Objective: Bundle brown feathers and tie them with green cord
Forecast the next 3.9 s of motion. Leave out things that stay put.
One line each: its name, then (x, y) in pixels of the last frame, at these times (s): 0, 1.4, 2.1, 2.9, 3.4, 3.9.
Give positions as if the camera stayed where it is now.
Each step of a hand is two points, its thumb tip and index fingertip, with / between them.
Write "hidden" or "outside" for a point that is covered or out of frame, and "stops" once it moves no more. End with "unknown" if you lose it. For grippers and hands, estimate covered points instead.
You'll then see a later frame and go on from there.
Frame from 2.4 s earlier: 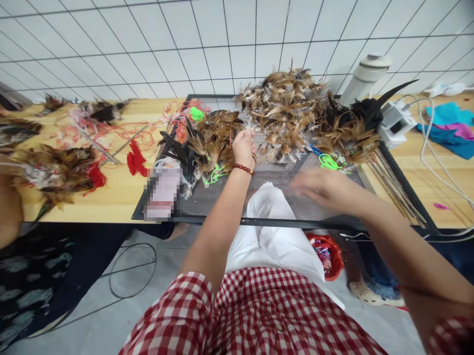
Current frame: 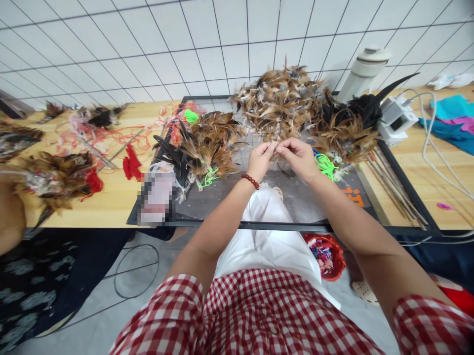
left hand: (278, 142)/(274, 153) (273, 132)/(269, 148) (275, 150)/(278, 157) (277, 148)/(279, 157) (280, 138)/(279, 152) (285, 140)/(283, 154)
right hand: (275, 148)/(278, 152) (289, 184)/(295, 176) (281, 155)/(276, 154) (281, 153)/(278, 153) (277, 146)/(279, 146) (281, 142)/(282, 145)

